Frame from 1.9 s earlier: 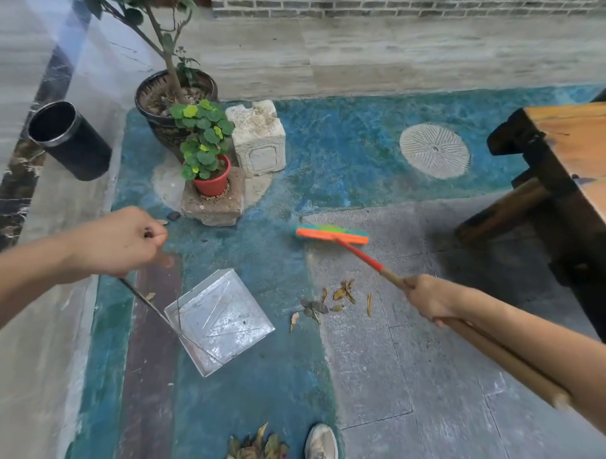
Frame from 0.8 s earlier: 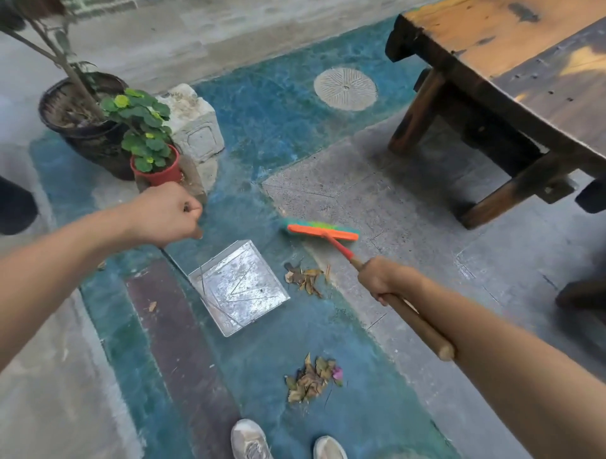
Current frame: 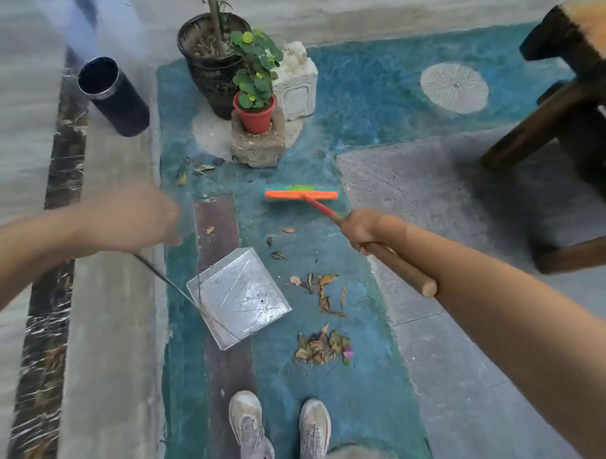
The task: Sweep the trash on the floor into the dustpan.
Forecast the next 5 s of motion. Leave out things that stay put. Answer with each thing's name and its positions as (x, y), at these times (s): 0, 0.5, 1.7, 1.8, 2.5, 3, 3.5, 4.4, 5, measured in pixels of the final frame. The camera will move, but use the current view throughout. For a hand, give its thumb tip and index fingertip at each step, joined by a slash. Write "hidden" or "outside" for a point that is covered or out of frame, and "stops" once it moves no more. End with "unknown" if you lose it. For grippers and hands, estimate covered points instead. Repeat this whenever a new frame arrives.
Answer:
orange broom with wooden handle: (336, 219) (329, 282) (390, 367) (388, 348) (240, 249) (128, 175) (135, 116) (124, 105) (148, 124)
long-handled metal dustpan: (239, 297) (164, 328) (184, 352) (187, 357) (51, 354) outside (25, 160) outside outside
left hand: (168, 234)/(149, 222) (101, 275)/(63, 266) (125, 288)/(85, 276) (122, 294)/(84, 281) outside outside outside outside outside
right hand: (344, 237)/(342, 241) (366, 299)/(341, 276) (447, 403)/(433, 397) (440, 384)/(429, 378) unknown

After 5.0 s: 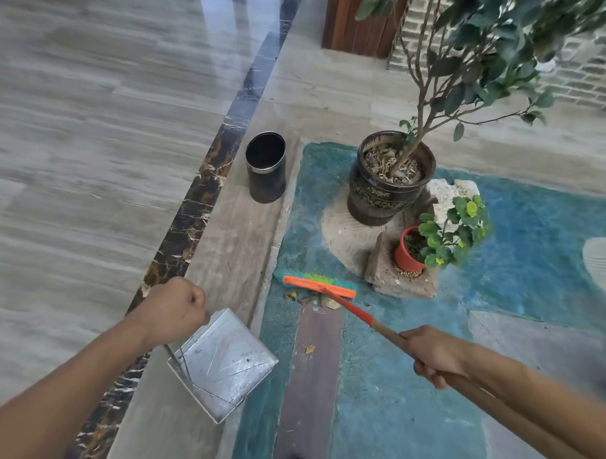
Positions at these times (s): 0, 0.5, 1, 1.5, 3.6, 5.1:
orange broom with wooden handle: (370, 321) (340, 297) (442, 403) (395, 338) outside outside
long-handled metal dustpan: (223, 364) (245, 363) (251, 377) (273, 369) outside outside
left hand: (201, 319)/(183, 320) (209, 326)/(186, 329) (204, 314)/(194, 317) (233, 323)/(219, 323) (379, 401)/(398, 393) (393, 438)/(409, 411)
right hand: (418, 346)/(401, 345) (374, 326)/(345, 299) (506, 439)/(473, 405) (433, 373)/(421, 351) outside outside

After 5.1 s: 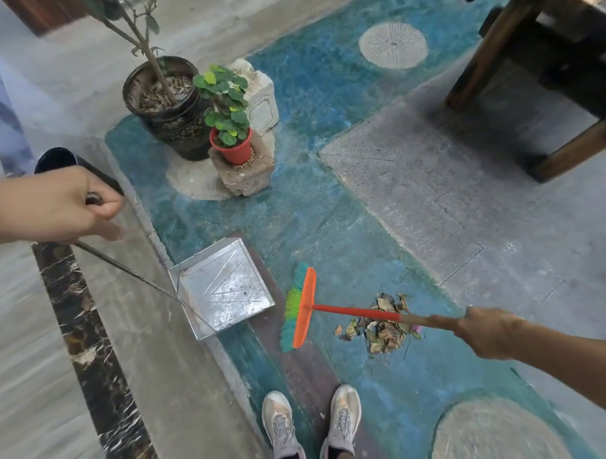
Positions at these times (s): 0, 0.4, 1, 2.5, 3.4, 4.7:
orange broom with wooden handle: (399, 317) (419, 336) (453, 365) outside (431, 445) (432, 396)
long-handled metal dustpan: (223, 288) (212, 289) (285, 288) (295, 294) (326, 314) (338, 315)
pile of dry leaves: (383, 326) (383, 326) (383, 326) (401, 354) (385, 347) (395, 351)
left hand: (128, 235)/(82, 208) (128, 246)/(98, 222) (246, 228)/(237, 203) (264, 248)/(266, 230) (320, 275)/(324, 270) (346, 285)/(346, 288)

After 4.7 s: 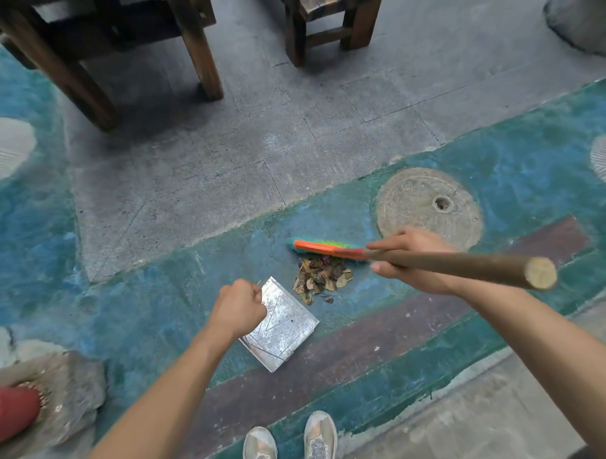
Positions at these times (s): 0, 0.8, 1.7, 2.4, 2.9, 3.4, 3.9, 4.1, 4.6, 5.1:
orange broom with wooden handle: (365, 255) (360, 340) (343, 292) (329, 259) (352, 310) (322, 307) (341, 322) (327, 354) (371, 351) (379, 383)
long-handled metal dustpan: (276, 325) (271, 329) (278, 326) (271, 322) (271, 321) (274, 319) (271, 320) (273, 322) (276, 321) (273, 339)
pile of dry leaves: (322, 275) (313, 286) (298, 307) (290, 306) (291, 306) (290, 307) (288, 310) (291, 313) (272, 335) (263, 352)
right hand: (373, 261)/(366, 253) (364, 348)/(368, 359) (353, 303)/(352, 299) (336, 264)/(338, 268) (366, 316)/(365, 323) (326, 311)/(335, 323) (354, 332)/(341, 327) (337, 363)/(328, 358) (397, 369)/(374, 352) (389, 397)/(379, 402)

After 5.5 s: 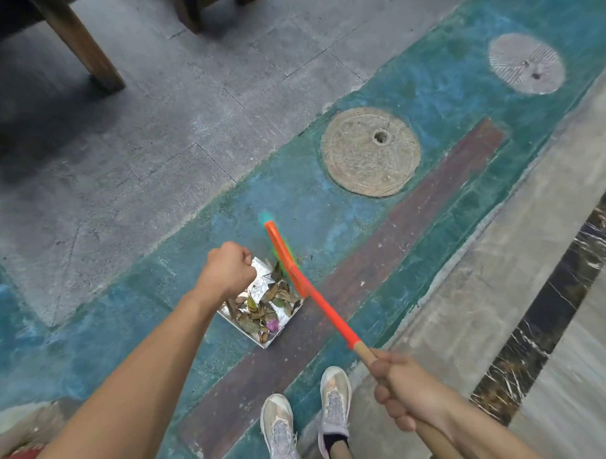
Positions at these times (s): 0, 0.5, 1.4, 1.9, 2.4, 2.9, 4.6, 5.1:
orange broom with wooden handle: (356, 344) (337, 323) (329, 254) (389, 317) (342, 291) (355, 314) (347, 356) (357, 339)
long-handled metal dustpan: (262, 304) (264, 303) (265, 298) (256, 302) (257, 304) (251, 306) (164, 320) (136, 307)
pile of dry leaves: (262, 310) (262, 309) (261, 311) (255, 315) (255, 319) (252, 320) (168, 334) (135, 328)
left hand: (234, 270)/(237, 268) (232, 272)/(236, 274) (231, 277)/(233, 276) (229, 285)/(232, 282) (228, 288)/(232, 286) (227, 293)/(229, 292) (129, 302)/(124, 304) (67, 281)/(33, 292)
right hand: (373, 362)/(356, 352) (346, 330)/(346, 341) (345, 265)/(343, 265) (416, 328)/(396, 322) (351, 293)/(344, 299) (375, 326)/(355, 315) (366, 367)/(345, 352) unknown

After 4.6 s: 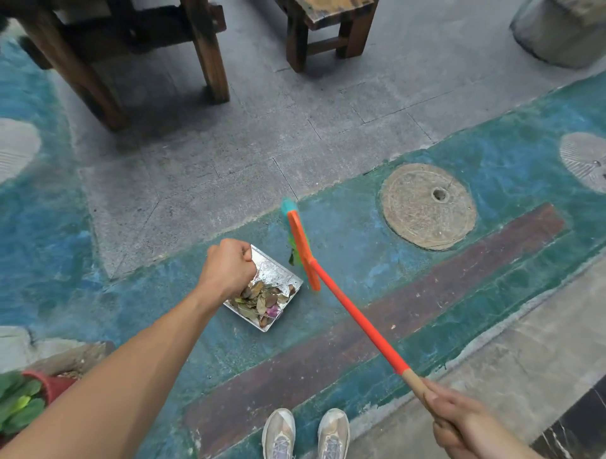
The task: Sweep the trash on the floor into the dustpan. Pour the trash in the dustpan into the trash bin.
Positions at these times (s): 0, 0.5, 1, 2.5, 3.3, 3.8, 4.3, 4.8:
orange broom with wooden handle: (404, 371) (412, 361) (418, 353) (355, 390) (373, 355) (392, 368) hidden hidden
long-handled metal dustpan: (260, 289) (242, 271) (234, 297) (256, 348) (238, 354) outside hidden hidden
pile of dry leaves: (259, 301) (239, 287) (234, 307) (255, 358) (239, 366) outside hidden hidden
left hand: (236, 266)/(238, 265) (199, 235)/(185, 235) (191, 263)/(183, 266) (227, 322)/(230, 322) (190, 339)/(185, 343) outside unknown

